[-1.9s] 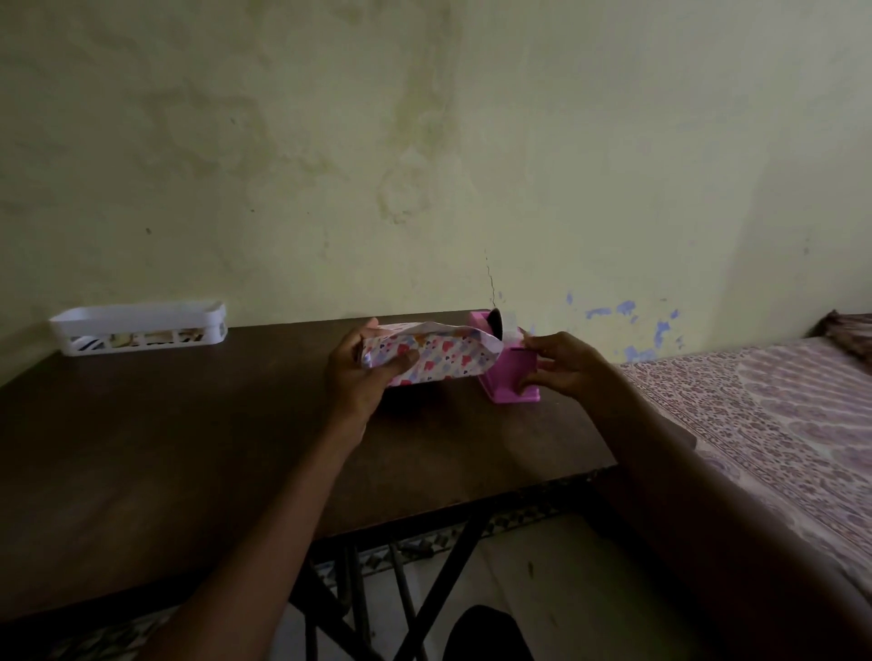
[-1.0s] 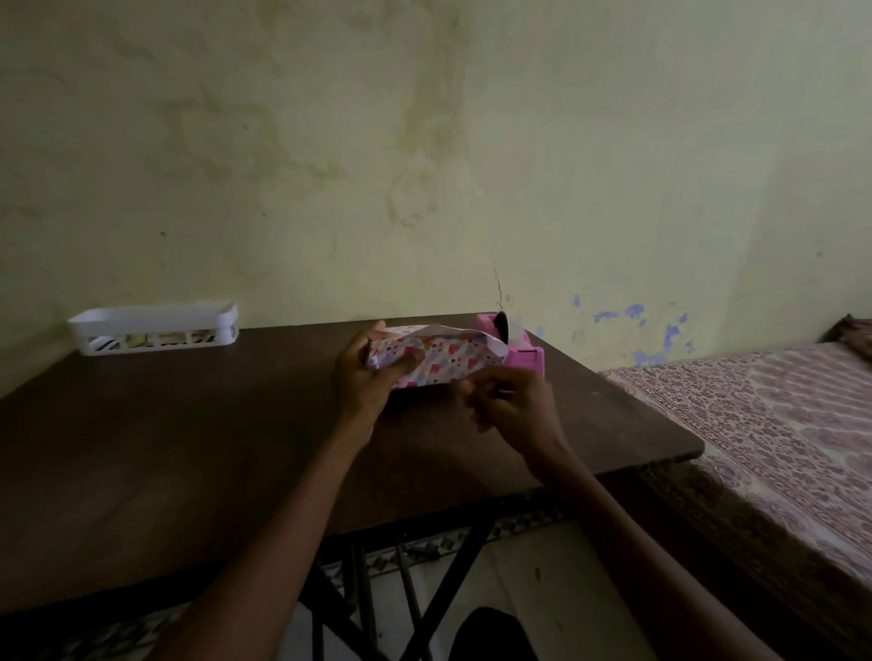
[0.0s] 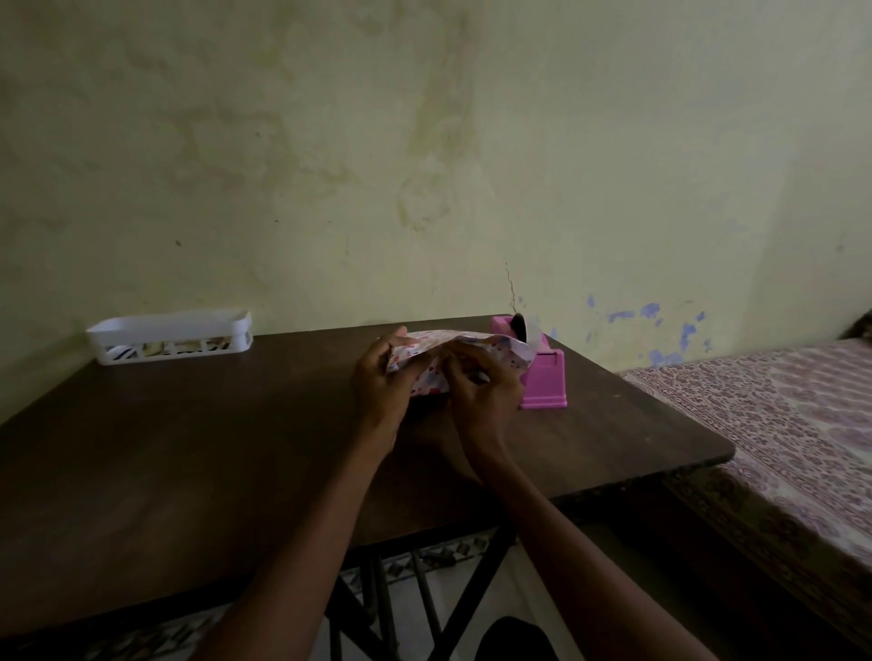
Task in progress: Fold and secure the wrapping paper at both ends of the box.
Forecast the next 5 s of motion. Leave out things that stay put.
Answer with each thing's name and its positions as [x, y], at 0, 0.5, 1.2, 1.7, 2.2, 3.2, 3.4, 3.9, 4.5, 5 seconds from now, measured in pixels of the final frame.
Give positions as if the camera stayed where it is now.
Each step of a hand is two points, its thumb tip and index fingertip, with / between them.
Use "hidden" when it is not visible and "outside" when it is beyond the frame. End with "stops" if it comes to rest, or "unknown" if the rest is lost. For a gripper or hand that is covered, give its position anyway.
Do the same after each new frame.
box wrapped in heart-patterned paper: [456, 357] [451, 357] [452, 360] [453, 358] [437, 350] [394, 358] [415, 356] [425, 352] [419, 359] [415, 365]
left hand: [424, 351]/[403, 328] [425, 351]/[407, 335] [422, 352]/[402, 330] [424, 347]/[403, 331] [400, 338]/[390, 329] [341, 383]/[325, 368] [358, 364]/[353, 357] [370, 361]/[367, 350] [344, 374]/[358, 368] [361, 403]/[365, 397]
right hand: [450, 357]/[453, 344] [446, 345]/[475, 338] [446, 355]/[471, 352] [468, 351]/[472, 367] [491, 325]/[497, 331] [446, 360]/[442, 330] [468, 367]/[472, 342] [483, 362]/[487, 340] [476, 381]/[478, 366] [476, 394]/[465, 384]

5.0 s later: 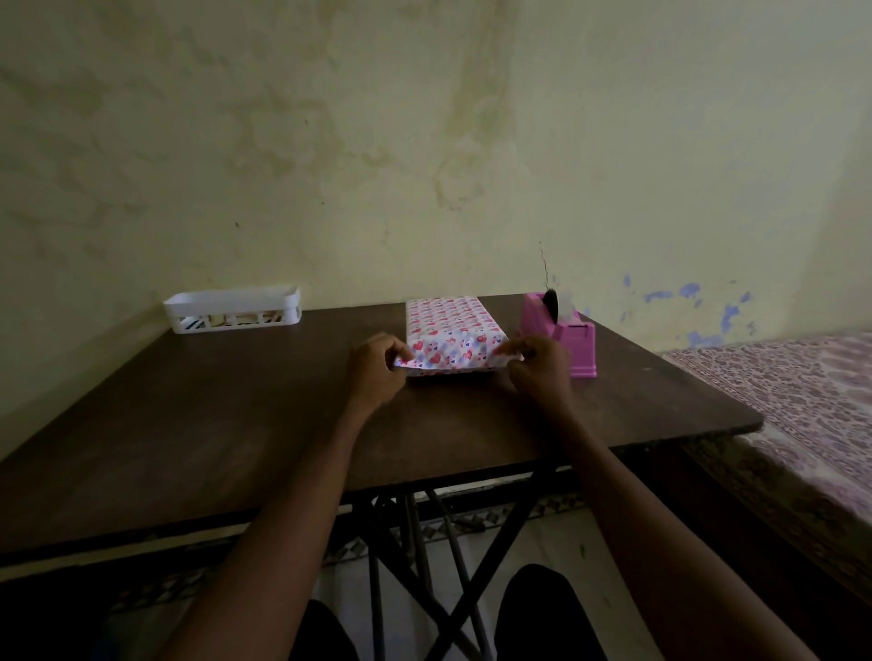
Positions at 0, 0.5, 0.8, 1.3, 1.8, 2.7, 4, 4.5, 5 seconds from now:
left hand: [403, 367]/[407, 361] [416, 353]/[400, 353] [413, 365]/[398, 360] [416, 375]/[403, 342] [422, 374]/[435, 343] [419, 378]/[427, 354] [424, 350]/[418, 348] [413, 344]/[400, 349] [410, 362]/[400, 367]
right hand: [509, 362]/[498, 353] [507, 347]/[507, 343] [514, 359]/[507, 351] [505, 360]/[512, 344] [478, 378]/[480, 336] [484, 391]/[488, 356] [502, 359]/[504, 357] stops

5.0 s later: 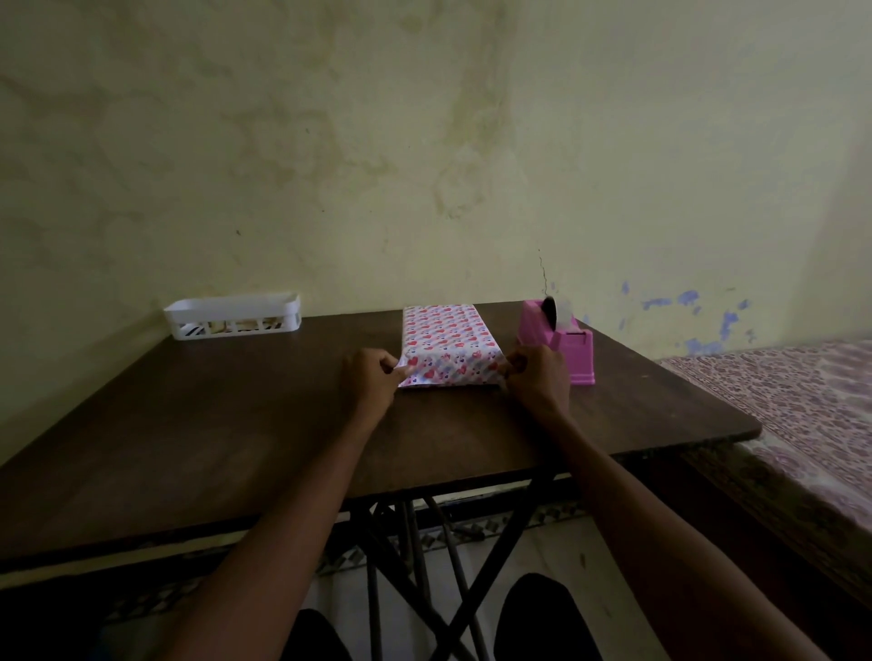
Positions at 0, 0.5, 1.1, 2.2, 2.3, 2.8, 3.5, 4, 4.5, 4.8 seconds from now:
box wrapped in heart-patterned paper: [450, 345] [448, 346] [449, 346] [458, 303] [461, 303] [467, 306] [495, 316] [499, 319] [500, 323] [488, 318]
left hand: [409, 369]/[399, 374] [404, 376]/[397, 371] [417, 367]/[397, 372] [413, 262]/[390, 245] [416, 263]/[396, 246] [425, 299]/[411, 255] [468, 349]/[469, 308] [464, 350]/[467, 326] [454, 349]/[470, 330] [442, 331]/[466, 318]
right hand: [504, 372]/[505, 366] [498, 365]/[504, 363] [504, 372]/[507, 367] [525, 253]/[534, 244] [527, 253]/[541, 241] [531, 287]/[545, 278] [550, 316]/[567, 308] [550, 321]/[563, 311] [551, 334]/[558, 314] [539, 327]/[549, 307]

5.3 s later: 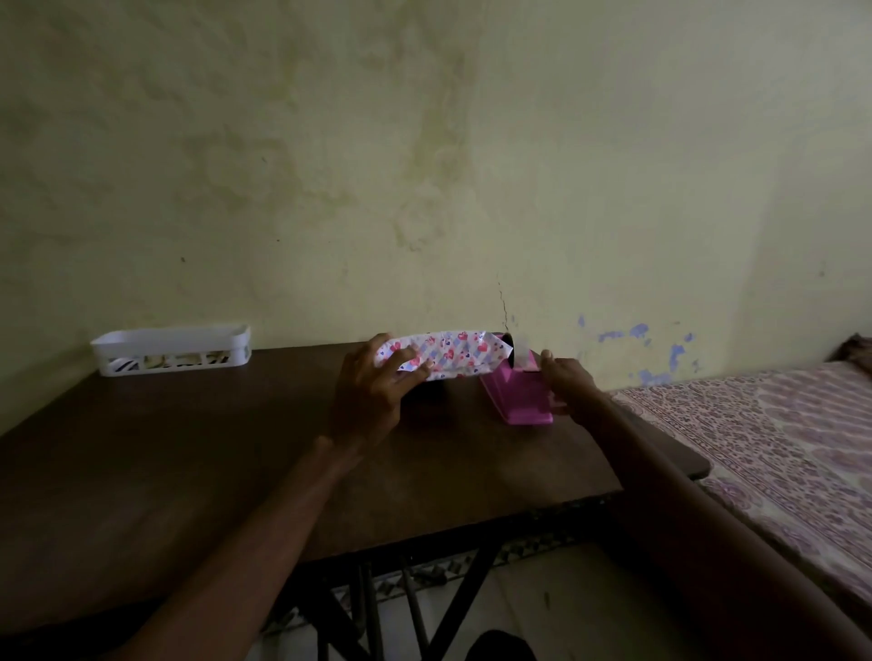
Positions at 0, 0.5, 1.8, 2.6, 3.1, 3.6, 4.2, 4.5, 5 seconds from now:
left hand: [399, 377]/[417, 361] [395, 376]/[416, 361] [392, 377]/[412, 364] [394, 373]/[416, 361] [394, 374]/[412, 363] [393, 376]/[412, 365] [390, 380]/[415, 364] [395, 387]/[413, 364] [391, 385]/[401, 369]
right hand: [541, 355]/[540, 380] [529, 400]/[524, 368] [542, 396]/[552, 394] [463, 375]/[454, 375] [440, 369]/[441, 363] [432, 370]/[449, 353] [439, 362]/[467, 369] [435, 370]/[462, 374] [431, 374]/[449, 391]

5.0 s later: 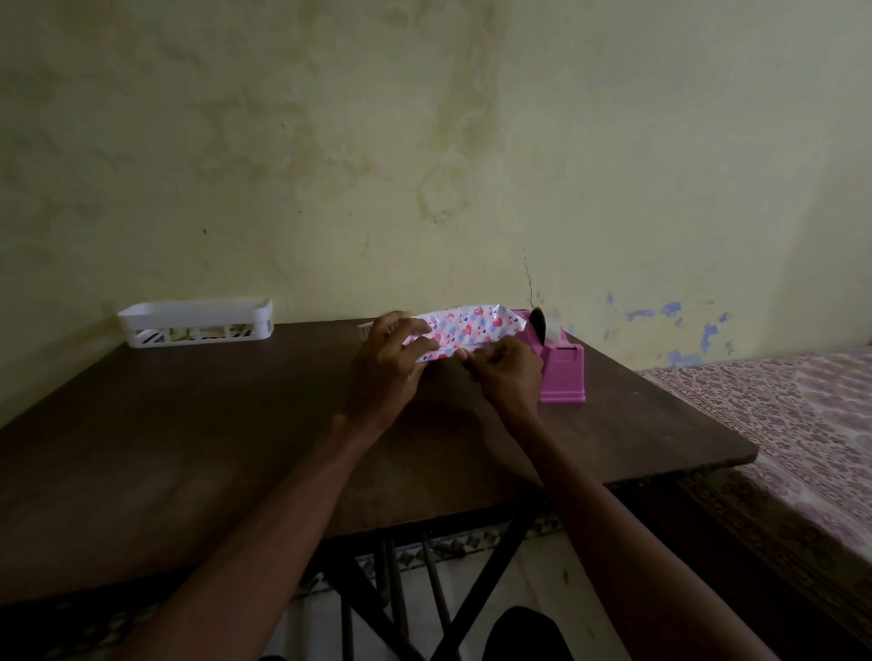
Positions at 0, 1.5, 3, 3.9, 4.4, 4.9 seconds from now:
box wrapped in heart-patterned paper: [458, 333] [448, 334] [416, 357] stops
left hand: [419, 360]/[429, 343] [418, 366]/[409, 306] [414, 323]/[414, 313] [421, 323]/[419, 295] [431, 323]/[422, 307] [424, 335]/[427, 308]
right hand: [460, 349]/[479, 367] [492, 337]/[503, 347] [435, 322]/[432, 310] [436, 326]/[436, 308] [437, 320]/[440, 312] [441, 321]/[442, 313]

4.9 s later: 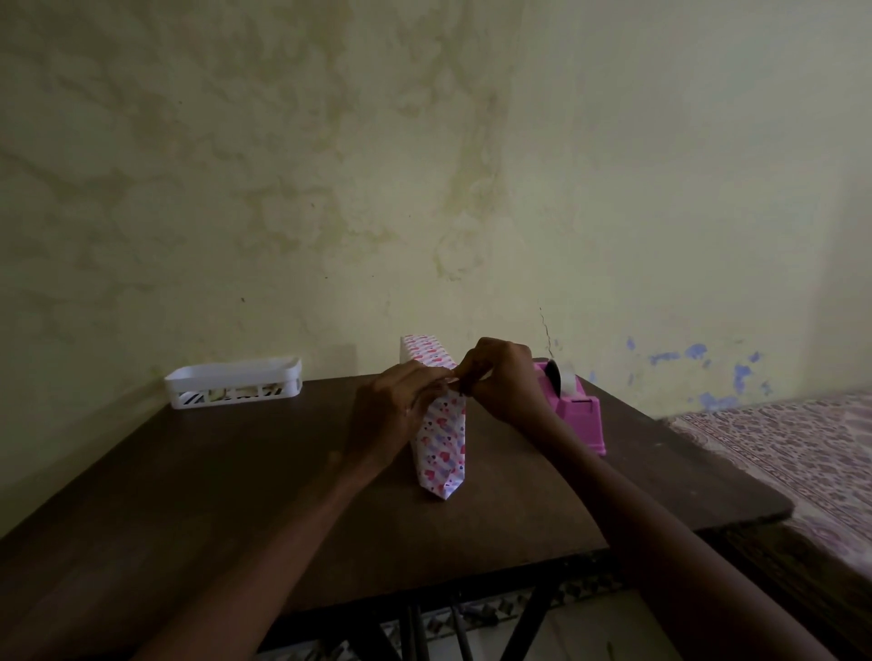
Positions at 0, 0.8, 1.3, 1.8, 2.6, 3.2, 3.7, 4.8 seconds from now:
box wrapped in heart-patterned paper: [436, 416] [435, 416] [434, 416] [436, 412] [495, 410] stops
left hand: [439, 395]/[441, 369] [429, 411]/[441, 386] [432, 406]/[435, 381] [438, 389]/[432, 364] [501, 377]/[493, 360] stops
right hand: [455, 381]/[456, 373] [457, 379]/[459, 373] [448, 388]/[453, 377] [474, 370]/[470, 356] [549, 376]/[542, 370] [578, 395]/[584, 408] [576, 419]/[574, 391] [584, 415]/[584, 411]

